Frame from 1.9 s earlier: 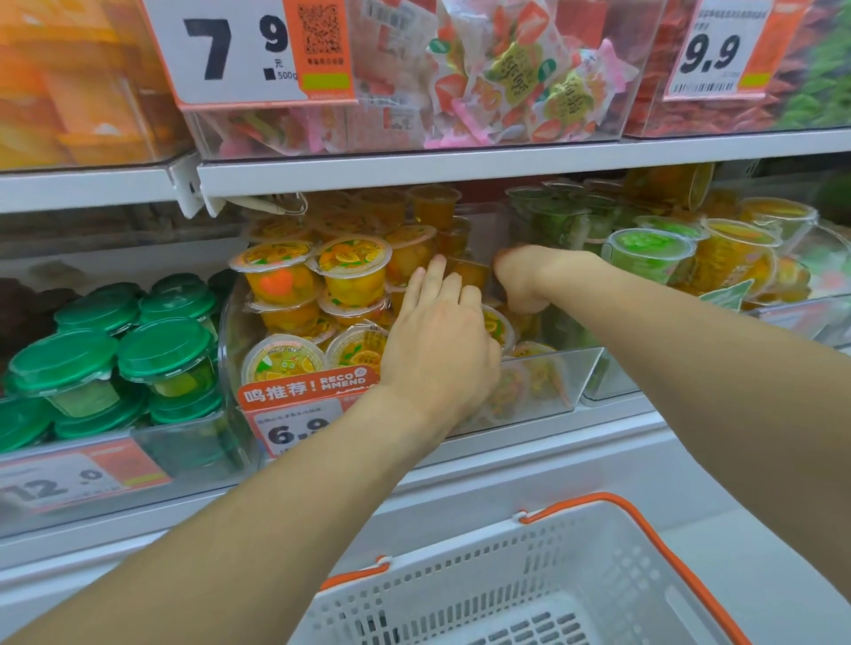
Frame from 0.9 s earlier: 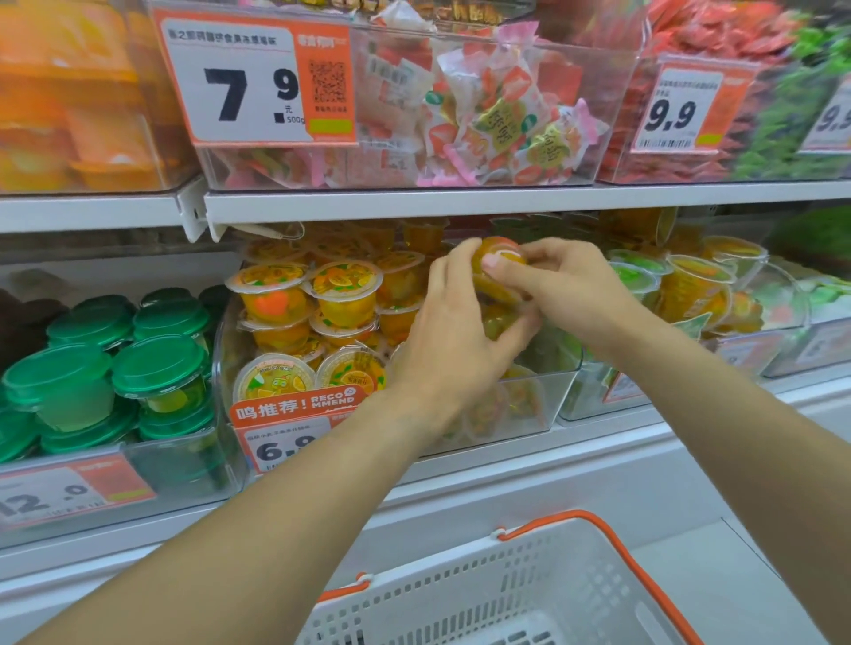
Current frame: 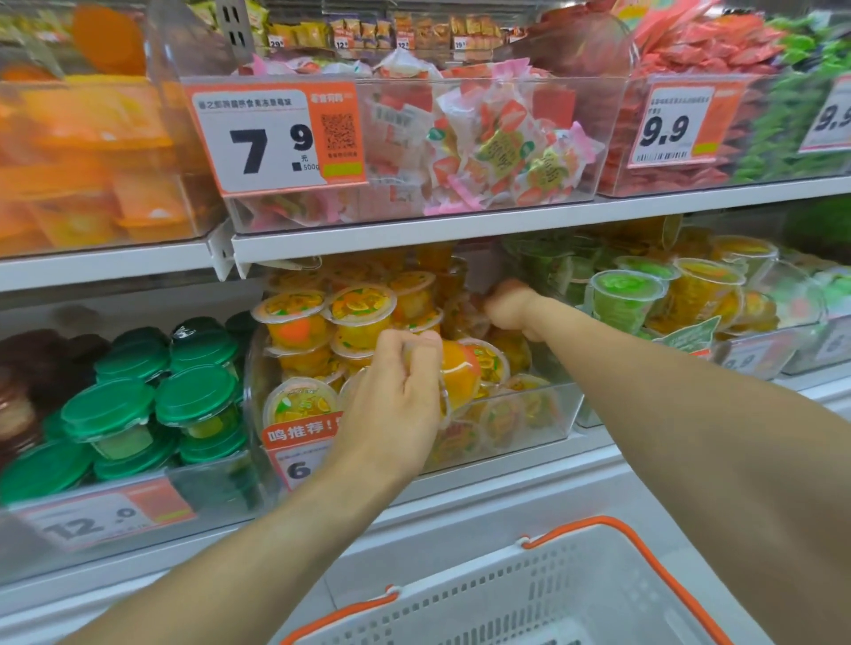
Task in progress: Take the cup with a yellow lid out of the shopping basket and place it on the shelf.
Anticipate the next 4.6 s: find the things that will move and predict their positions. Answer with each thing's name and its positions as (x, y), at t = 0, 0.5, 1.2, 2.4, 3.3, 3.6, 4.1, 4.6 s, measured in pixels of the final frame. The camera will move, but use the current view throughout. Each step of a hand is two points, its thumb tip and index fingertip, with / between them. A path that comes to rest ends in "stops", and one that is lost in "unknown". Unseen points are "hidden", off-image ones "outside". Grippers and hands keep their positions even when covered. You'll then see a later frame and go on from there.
yellow-lidded orange jelly cup: (456, 374) (460, 389) (473, 387) (497, 313) (459, 294) stops
left hand: (425, 321)/(438, 349) (438, 338)/(450, 363) (452, 337)/(460, 361) (477, 310)/(463, 334) (474, 381)/(461, 348) (471, 383)/(459, 351) (469, 380)/(458, 349) (471, 374)/(455, 351)
right hand: (476, 303)/(484, 311) (483, 302)/(482, 306) (485, 305)/(486, 316) (497, 329)/(483, 311) (520, 345)/(512, 338) (510, 335)/(501, 334) (511, 335)/(503, 335) (528, 326)/(509, 319)

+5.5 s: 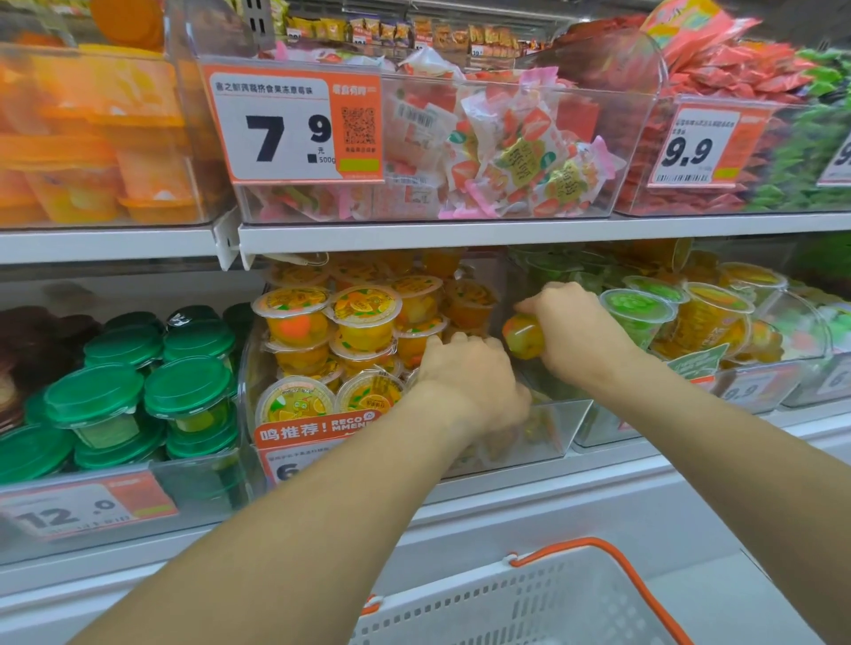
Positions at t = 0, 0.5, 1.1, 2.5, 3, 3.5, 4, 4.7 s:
yellow-lidded orange jelly cup: (524, 335) (508, 329) (486, 322) (477, 321) (476, 326) (476, 331) (471, 333) (468, 334)
left hand: (520, 378)/(490, 343) (511, 364)/(482, 331) (515, 377)/(493, 314) (503, 365)/(479, 324) (494, 363)/(481, 339) (414, 364)/(403, 304) (396, 376)/(387, 302) (398, 367)/(388, 298)
right hand: (548, 338)/(516, 317) (501, 346)/(476, 317) (503, 344)/(510, 312) (477, 318)/(458, 315) (486, 295)/(479, 305) (450, 309)/(473, 317) (447, 316)/(476, 331) (466, 306)/(493, 324)

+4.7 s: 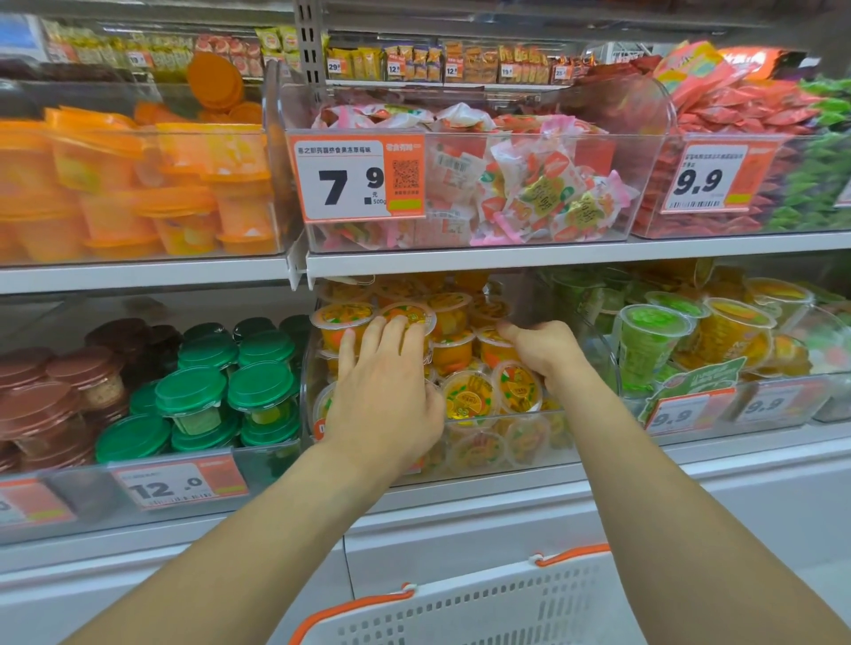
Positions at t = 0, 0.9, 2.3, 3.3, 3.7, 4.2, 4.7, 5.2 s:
left hand: (434, 373)/(426, 313) (439, 373)/(427, 317) (522, 392)/(524, 343) (524, 394)/(523, 345) (493, 356)/(491, 338) (460, 364)/(439, 300) (471, 371)/(473, 351) outside
right hand: (495, 319)/(520, 335) (506, 322)/(521, 356) (574, 382)/(567, 384) (571, 300)/(578, 298) (514, 265)/(516, 272) (466, 260)/(477, 249) (512, 282)/(515, 299) outside

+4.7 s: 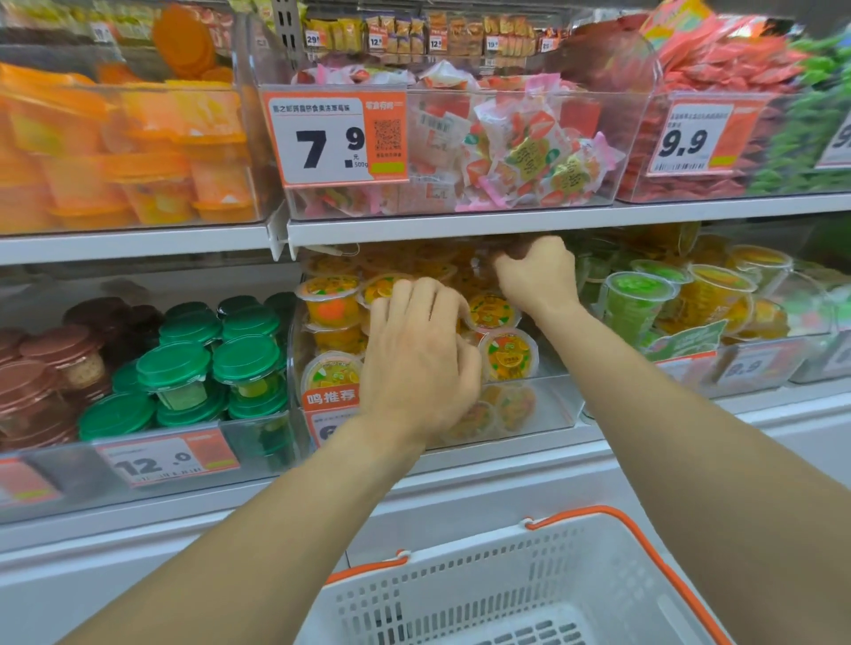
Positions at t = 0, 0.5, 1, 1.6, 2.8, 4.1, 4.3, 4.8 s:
yellow-lidded jelly cup: hidden outside outside (545, 625) (488, 260) hidden hidden hidden
yellow-lidded jelly cup: hidden outside outside outside (477, 458) (493, 295) stops
left hand: (459, 338)/(461, 319) outside outside outside (502, 491)/(472, 402) (485, 378)/(455, 388) (488, 379)/(457, 390) (485, 381)/(457, 396)
right hand: (500, 251)/(503, 269) outside outside (533, 627)/(518, 583) (468, 265)/(498, 248) (494, 269)/(510, 283) (487, 268)/(511, 279) (485, 272)/(522, 284)

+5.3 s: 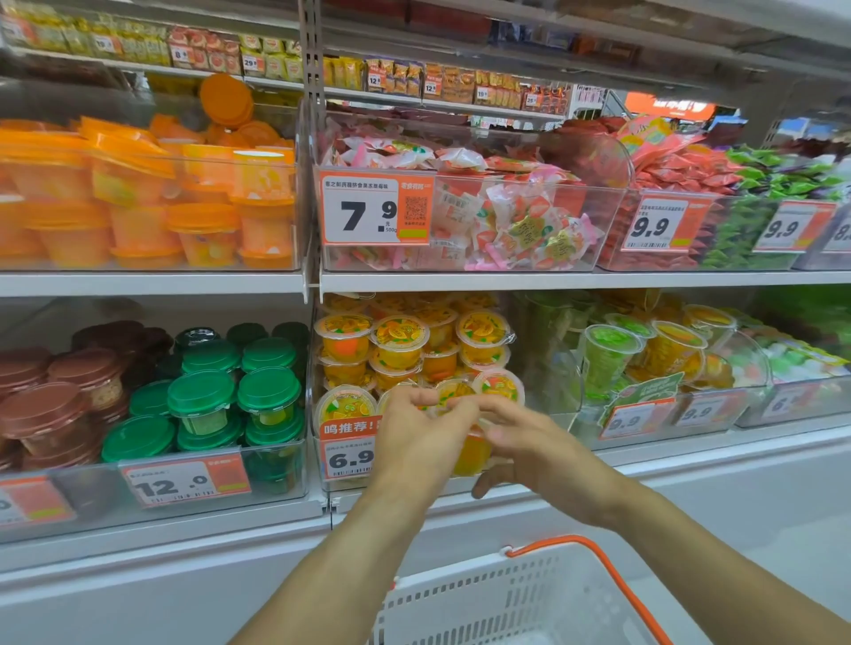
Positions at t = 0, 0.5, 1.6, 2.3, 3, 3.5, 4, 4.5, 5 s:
yellow-lidded jelly cup: (468, 450) (500, 360) (525, 335) (522, 338) (527, 348) (550, 341) (504, 360) (507, 390) (509, 391)
left hand: (470, 397)/(438, 389) (476, 395)/(463, 379) (458, 375)/(457, 360) (499, 383)/(498, 318) (494, 394)/(491, 342) (502, 390)/(496, 377) (461, 431)/(460, 371) (463, 409)/(461, 360) (481, 399)/(468, 356)
right hand: (475, 433)/(448, 408) (479, 387)/(498, 335) (495, 350)/(532, 312) (490, 340)/(528, 322) (510, 338)/(529, 340) (521, 360)/(558, 318) (490, 391)/(500, 331) (524, 374)/(523, 356) (525, 387)/(526, 377)

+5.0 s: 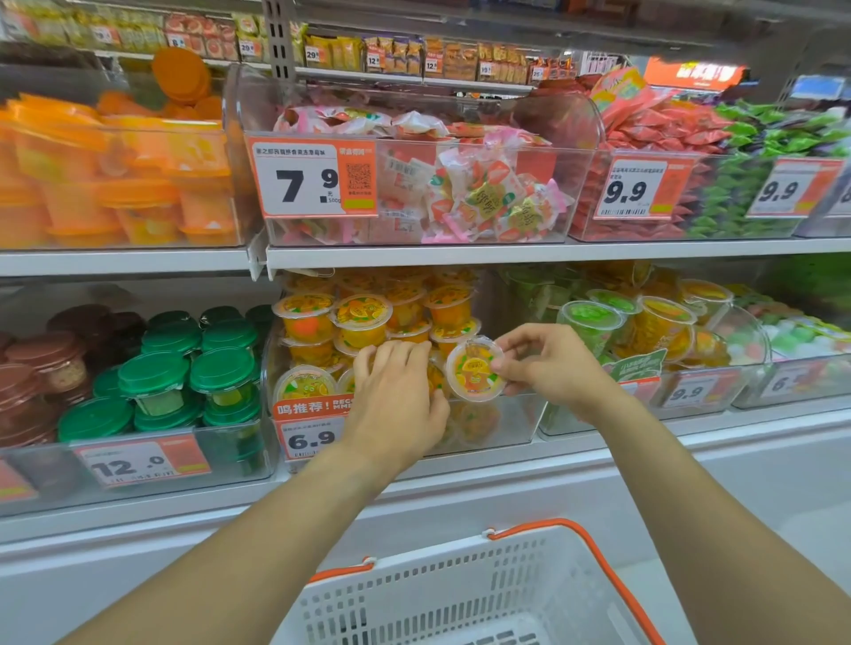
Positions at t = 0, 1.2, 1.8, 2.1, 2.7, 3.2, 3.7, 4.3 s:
yellow-lidded jelly cup: (475, 370) (413, 333) stops
left hand: (442, 378)/(431, 334) (403, 375)/(393, 314) (390, 375)/(376, 310) (390, 376)/(377, 309) (375, 378)/(355, 312) (379, 379)/(357, 311) (372, 392)/(344, 323) (360, 386)/(336, 322)
right hand: (492, 366)/(494, 355) (440, 318)/(435, 314) (462, 356)/(472, 325) (456, 364)/(489, 325) (460, 283)/(440, 298) (489, 287)/(460, 301) (470, 291)/(452, 328) (461, 295)/(485, 281)

